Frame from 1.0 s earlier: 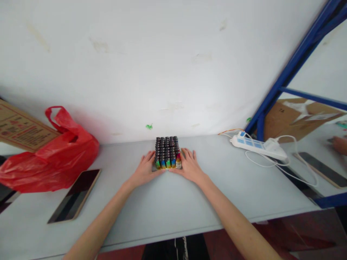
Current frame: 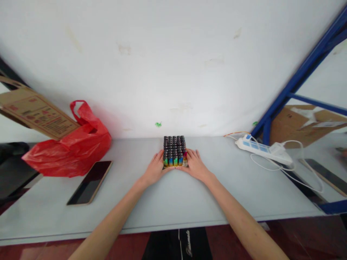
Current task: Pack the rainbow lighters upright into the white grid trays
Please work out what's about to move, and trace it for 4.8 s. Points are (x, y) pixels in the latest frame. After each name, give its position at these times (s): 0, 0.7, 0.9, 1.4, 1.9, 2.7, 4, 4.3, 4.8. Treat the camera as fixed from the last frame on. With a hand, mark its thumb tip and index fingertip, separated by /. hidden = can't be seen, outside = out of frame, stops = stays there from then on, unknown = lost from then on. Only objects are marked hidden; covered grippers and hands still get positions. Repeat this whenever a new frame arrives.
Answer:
white grid tray: (175, 162) (175, 161) (175, 161) (175, 161) (175, 161) (175, 161) (154, 160) (151, 160) (151, 160)
white grid tray: (175, 145) (175, 145) (175, 145) (175, 145) (175, 145) (175, 145) (199, 156) (198, 156) (195, 155)
bunch of rainbow lighters: (175, 141) (175, 141) (175, 141) (175, 141) (175, 141) (175, 141) (198, 149) stops
bunch of rainbow lighters: (175, 155) (175, 155) (175, 155) (175, 155) (175, 155) (175, 155) (153, 154) stops
left hand: (174, 167)/(172, 152) (172, 168)/(166, 151) (172, 168)/(167, 151) (172, 167)/(167, 151) (173, 169)/(167, 151) (162, 155)/(164, 146) (152, 164)/(151, 148) (152, 159)/(146, 139) (205, 170)/(188, 143)
right hand: (176, 167)/(181, 151) (183, 169)/(188, 150) (182, 168)/(189, 151) (184, 167)/(189, 151) (183, 167)/(189, 152) (194, 149)/(191, 146) (191, 153)/(194, 141) (189, 149)/(194, 140) (191, 139)/(196, 145)

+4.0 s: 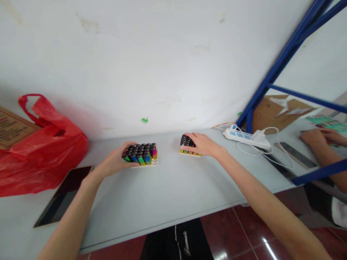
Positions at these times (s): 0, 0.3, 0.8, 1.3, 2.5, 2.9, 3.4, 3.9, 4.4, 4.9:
white grid tray: (190, 150) (188, 150) (186, 149) (177, 151) (177, 153) (177, 153) (176, 154) (175, 157) stops
bunch of rainbow lighters: (188, 143) (187, 143) (188, 144) (186, 151) (188, 151) (190, 151) (190, 153) (187, 157) (188, 156) (190, 155)
left hand: (140, 164)/(138, 146) (140, 158)/(130, 137) (197, 163)/(178, 138) (185, 163)/(177, 137) (184, 165)/(174, 138) (184, 165)/(174, 138) (183, 166)/(174, 140) (181, 168)/(175, 143) stops
right hand: (182, 148)/(184, 136) (180, 144)/(183, 135) (181, 134)/(186, 139) (184, 138)/(186, 138) (190, 138)/(190, 144) (195, 138)/(195, 143) (196, 142)/(196, 144) (185, 142)/(184, 147) (190, 141)/(187, 142) (179, 142)/(178, 139)

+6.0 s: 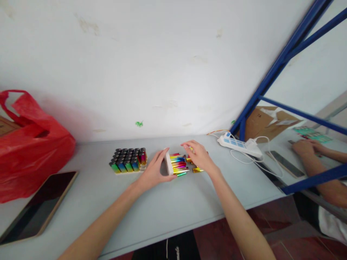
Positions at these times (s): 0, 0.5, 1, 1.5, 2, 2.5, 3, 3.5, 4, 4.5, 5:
white grid tray: (169, 163) (169, 163) (168, 162) (168, 162) (168, 163) (169, 162) (168, 164) (169, 164) (162, 160) (164, 160) (161, 159)
bunch of rainbow lighters: (185, 163) (193, 162) (186, 163) (187, 162) (189, 162) (196, 164) stops
left hand: (175, 176)/(170, 148) (175, 175)/(169, 148) (174, 174)/(169, 148) (175, 174)/(169, 147) (175, 175)/(169, 147) (175, 174)/(170, 147) (173, 174)/(169, 148) (175, 175)/(170, 148) (168, 173)/(168, 151) (170, 173)/(170, 152) (166, 169)/(166, 148)
right hand: (184, 147)/(180, 148) (170, 156)/(169, 158) (176, 153)/(176, 157) (177, 154)/(175, 155) (179, 155)/(178, 159) (171, 161)/(168, 160) (172, 161)/(170, 161) (171, 160)/(167, 155) (173, 161)/(169, 155) (167, 169)/(164, 161) (169, 168)/(166, 160)

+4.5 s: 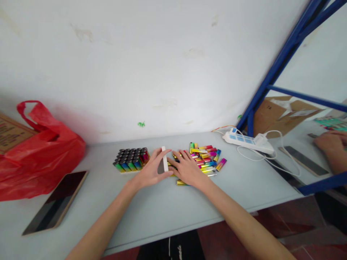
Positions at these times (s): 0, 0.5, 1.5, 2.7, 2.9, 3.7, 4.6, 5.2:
white grid tray: (132, 165) (132, 165) (132, 165) (135, 165) (136, 160) (153, 166) (155, 165) (159, 161)
white grid tray: (164, 159) (161, 158) (178, 138) stops
bunch of rainbow lighters: (200, 162) (198, 162) (193, 167) stops
bunch of rainbow lighters: (131, 159) (131, 159) (131, 159) (133, 157) (134, 153) (161, 162) (164, 162) (168, 159)
left hand: (171, 172)/(171, 151) (167, 168)/(166, 147) (176, 142)/(173, 135) (148, 166)/(111, 155) (146, 163)/(114, 149) (157, 176)/(150, 145) (164, 178)/(156, 146) (166, 173)/(161, 145)
right hand: (169, 168)/(166, 160) (171, 167)/(168, 158) (187, 149)/(187, 149) (193, 141)/(190, 148) (194, 140)/(190, 148) (196, 137)/(193, 148) (194, 141)/(192, 142) (198, 145)/(194, 137)

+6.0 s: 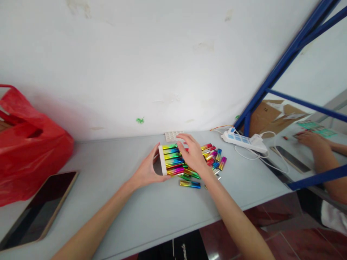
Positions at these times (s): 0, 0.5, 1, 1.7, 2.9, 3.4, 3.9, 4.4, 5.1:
white grid tray: (163, 160) (161, 161) (163, 161) (164, 161) (161, 163) (161, 163) (156, 166) (156, 167) (154, 169)
bunch of rainbow lighters: (173, 160) (173, 164) (175, 162) (174, 163) (172, 165) (171, 163) (167, 166) stops
left hand: (171, 177)/(161, 142) (171, 177)/(167, 148) (171, 177)/(166, 148) (171, 178)/(166, 147) (167, 178)/(161, 146) (167, 179)/(161, 146) (162, 180)/(158, 148) (161, 180)/(160, 149) (158, 183)/(159, 152)
right hand: (182, 142)/(177, 137) (163, 147)/(163, 151) (177, 147)/(176, 153) (175, 146)/(171, 146) (174, 152)/(171, 149) (165, 160)/(165, 158) (170, 157)/(168, 156) (162, 164)/(163, 158) (159, 167)/(157, 157)

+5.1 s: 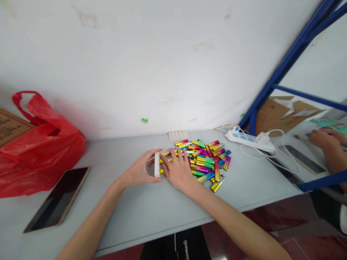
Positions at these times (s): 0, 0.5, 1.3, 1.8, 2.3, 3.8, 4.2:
white grid tray: (157, 165) (144, 150) (155, 140) (156, 136) stops
white grid tray: (178, 135) (178, 135) (178, 135) (178, 135) (178, 135) (165, 164) (164, 164)
green and gold lighter: hidden hidden hidden hidden hidden (196, 142) (175, 149)
left hand: (162, 180)/(162, 150) (150, 158)/(142, 143) (152, 147)/(151, 147) (164, 141)/(164, 138) (170, 139)/(169, 141) (156, 173)/(155, 161) (158, 173)/(158, 155)
right hand: (163, 164)/(161, 155) (164, 164)/(164, 155) (167, 155)/(168, 152) (194, 136)/(191, 137) (216, 132)/(212, 130) (200, 132)/(198, 133) (167, 146)/(168, 152)

